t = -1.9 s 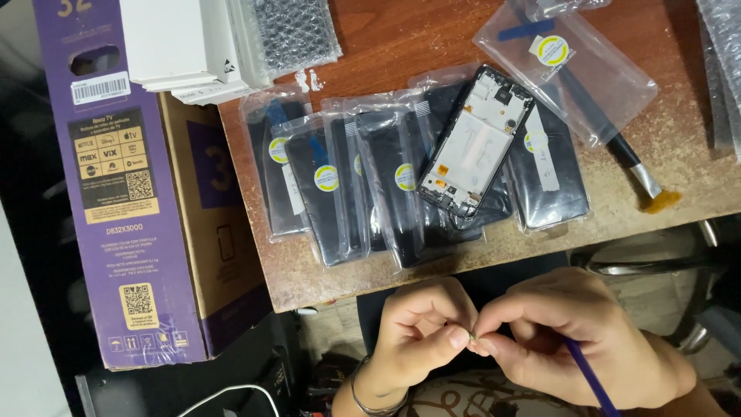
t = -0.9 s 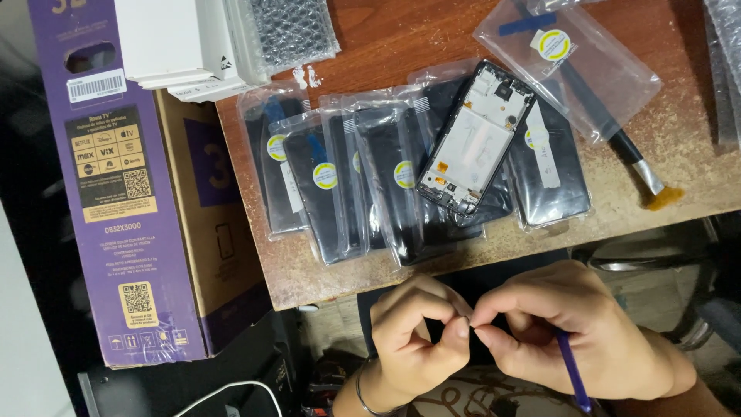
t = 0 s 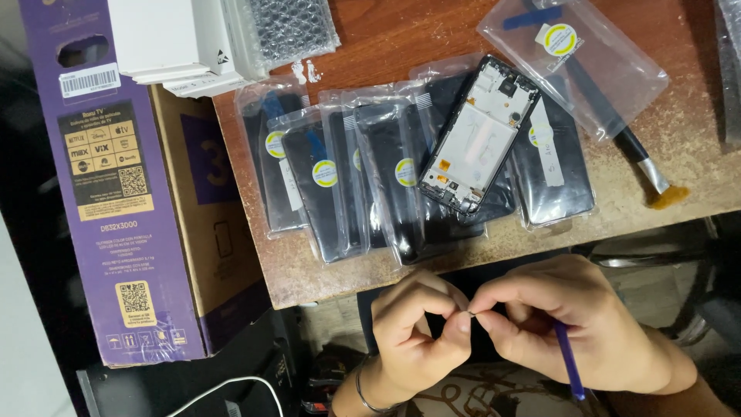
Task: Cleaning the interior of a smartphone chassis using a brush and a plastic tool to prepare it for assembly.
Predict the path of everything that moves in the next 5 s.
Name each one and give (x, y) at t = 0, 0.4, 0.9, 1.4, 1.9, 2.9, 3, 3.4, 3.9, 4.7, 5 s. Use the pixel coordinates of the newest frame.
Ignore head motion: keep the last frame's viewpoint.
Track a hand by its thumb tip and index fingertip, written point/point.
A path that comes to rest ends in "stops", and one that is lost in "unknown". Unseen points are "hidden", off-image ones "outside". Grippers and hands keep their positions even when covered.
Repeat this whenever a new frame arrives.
thin blue-handled brush: (560, 328) (562, 326) (561, 332) (557, 335) (552, 336) (534, 327) (535, 326) (524, 324) (530, 288) (518, 299) (516, 302)
tiny part with green film: (470, 313) (470, 309) (467, 309) (463, 311) (460, 308) (454, 296) (453, 295) (455, 295) (457, 291) (456, 279) (454, 281)
left hand: (470, 313)/(455, 319) (470, 308)/(455, 315) (471, 313)/(456, 316) (468, 315)/(452, 319) (464, 308)/(453, 317) (456, 295)/(446, 304) (454, 293)/(445, 304) (454, 291)/(445, 303) (448, 293)/(428, 289) (450, 278)/(450, 276) (452, 283)/(450, 278)
right hand: (477, 318)/(474, 308) (477, 316)/(472, 304) (478, 319)/(470, 307) (475, 321)/(466, 308) (475, 321)/(468, 307) (463, 310)/(463, 295) (464, 310)/(464, 294) (463, 304)/(467, 298) (469, 287)/(474, 295) (459, 289)/(459, 278) (459, 290)/(460, 279)

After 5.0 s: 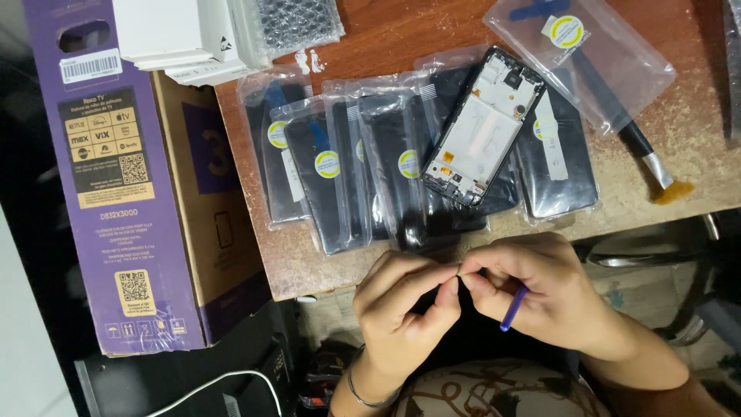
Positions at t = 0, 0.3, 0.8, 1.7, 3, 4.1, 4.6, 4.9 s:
thin blue-handled brush: (521, 293) (524, 291) (518, 289) (542, 319) (556, 334) (559, 329) (554, 330) (546, 325)
tiny part with green film: (459, 272) (459, 271) (453, 269) (460, 273) (482, 274) (488, 274) (486, 274) (482, 271)
left hand: (456, 274)/(454, 269) (457, 273)/(455, 269) (451, 270)/(446, 270) (455, 275)/(458, 269) (475, 274)/(478, 268) (481, 287)/(481, 278) (482, 281)/(481, 280) (478, 278)/(477, 277)
right hand: (463, 281)/(464, 271) (463, 283)/(466, 272) (458, 281)/(460, 272) (457, 285)/(462, 266) (488, 287)/(483, 270) (498, 284)/(503, 268) (494, 291)/(490, 270) (494, 285)/(487, 264)

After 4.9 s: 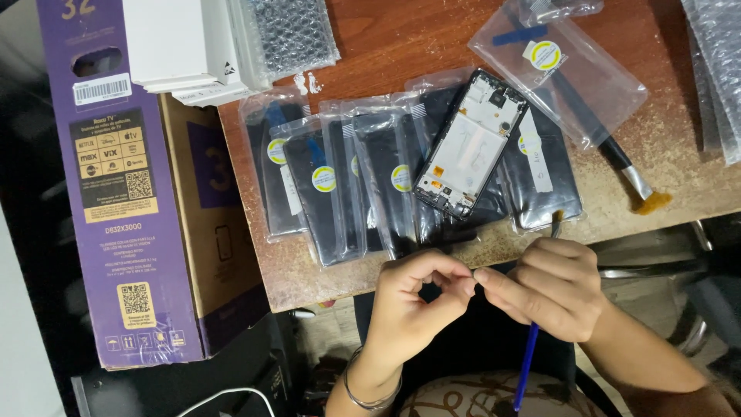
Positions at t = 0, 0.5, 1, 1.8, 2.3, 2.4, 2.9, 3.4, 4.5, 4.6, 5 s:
thin blue-handled brush: (535, 324) (533, 325) (546, 305) (537, 304) (543, 302) (540, 302) (526, 304) (541, 298) (533, 302) (540, 302) (534, 305)
tiny part with green film: (474, 275) (471, 275) (474, 278) (471, 272) (469, 273) (470, 272) (469, 272) (472, 276) (462, 290) stops
left hand: (471, 282)/(470, 281) (472, 283)/(468, 282) (465, 284)/(466, 283) (462, 268)/(464, 281) (462, 269)/(460, 280) (462, 266)/(460, 281) (457, 266)/(456, 281) (466, 270)/(463, 283) (454, 287)/(450, 293) stops
right hand: (485, 288)/(478, 268) (483, 289)/(478, 270) (477, 286)/(474, 264) (477, 282)/(476, 271) (478, 283)/(474, 271) (476, 283)/(477, 272) (470, 277)/(477, 271) (484, 288)/(477, 270) (474, 320)/(464, 270) (473, 307)/(466, 277) (473, 315)/(465, 274)

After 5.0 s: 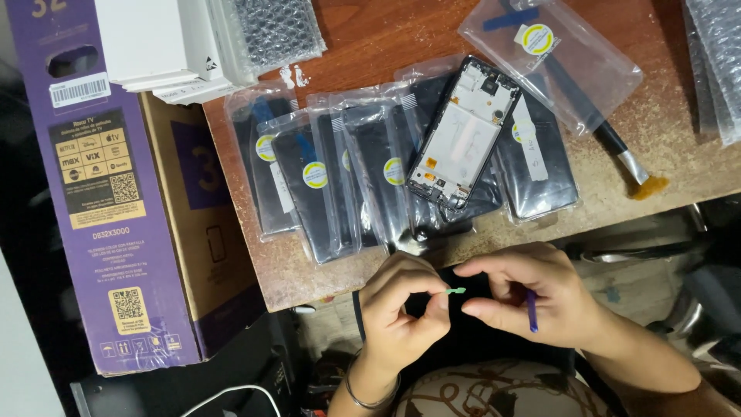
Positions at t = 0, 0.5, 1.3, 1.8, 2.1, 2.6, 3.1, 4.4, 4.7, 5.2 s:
open smartphone chassis: (463, 132) (463, 132) (463, 132) (463, 132) (463, 132) (463, 132) (465, 135) (413, 239) (413, 242) (391, 245)
thin blue-handled brush: (530, 298) (508, 278) (505, 270) (518, 314) (499, 319) (605, 246) (503, 183) (603, 291) (516, 334) (502, 356)
tiny part with green film: (455, 291) (456, 297) (465, 282) (465, 273) (457, 290) hidden hidden hidden hidden hidden
left hand: (445, 284)/(443, 290) (437, 285)/(445, 292) (463, 291)/(461, 282) (461, 279)/(463, 266) (457, 292)/(451, 289) (392, 315)/(356, 339) (427, 293)/(431, 282) (373, 257)/(440, 212) (372, 272)/(447, 219) (362, 292)/(432, 224)
right hand: (469, 310)/(460, 269) (462, 293)/(460, 305) (469, 285)/(489, 303) (472, 274)/(468, 265) (457, 291)/(469, 285) (566, 226)/(561, 272) (470, 178)/(507, 203) (632, 249)/(605, 284) (533, 361)/(540, 366) (519, 367)/(503, 373)

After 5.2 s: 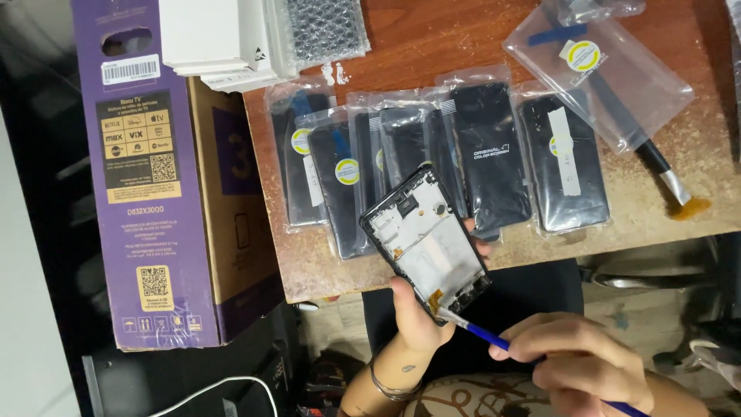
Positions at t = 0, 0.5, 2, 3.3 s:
open smartphone chassis: (425, 241) (436, 253) (509, 160) (523, 174)
thin blue-handled brush: (535, 359) (519, 363) outside outside
left hand: (393, 284)/(465, 225) (393, 283)/(479, 234) (419, 160)/(549, 140) (451, 246)/(601, 160)
right hand: (554, 371)/(534, 376) (534, 412)/(535, 397) (722, 260)/outside outside

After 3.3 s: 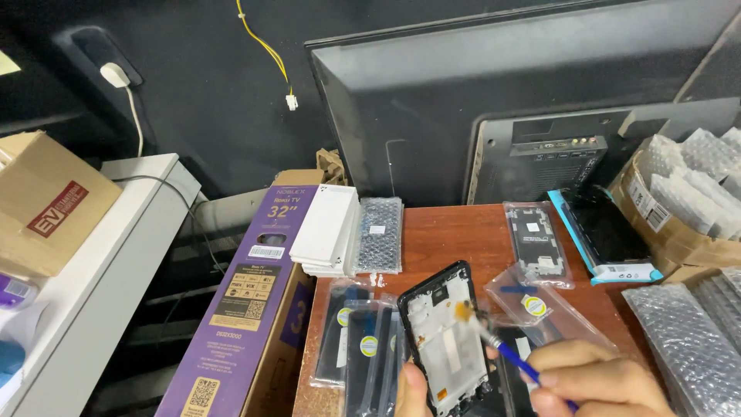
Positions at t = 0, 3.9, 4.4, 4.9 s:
open smartphone chassis: (449, 342) hidden hidden (516, 388)
thin blue-handled brush: (535, 375) outside outside (577, 408)
right hand: (539, 398)/outside outside outside outside

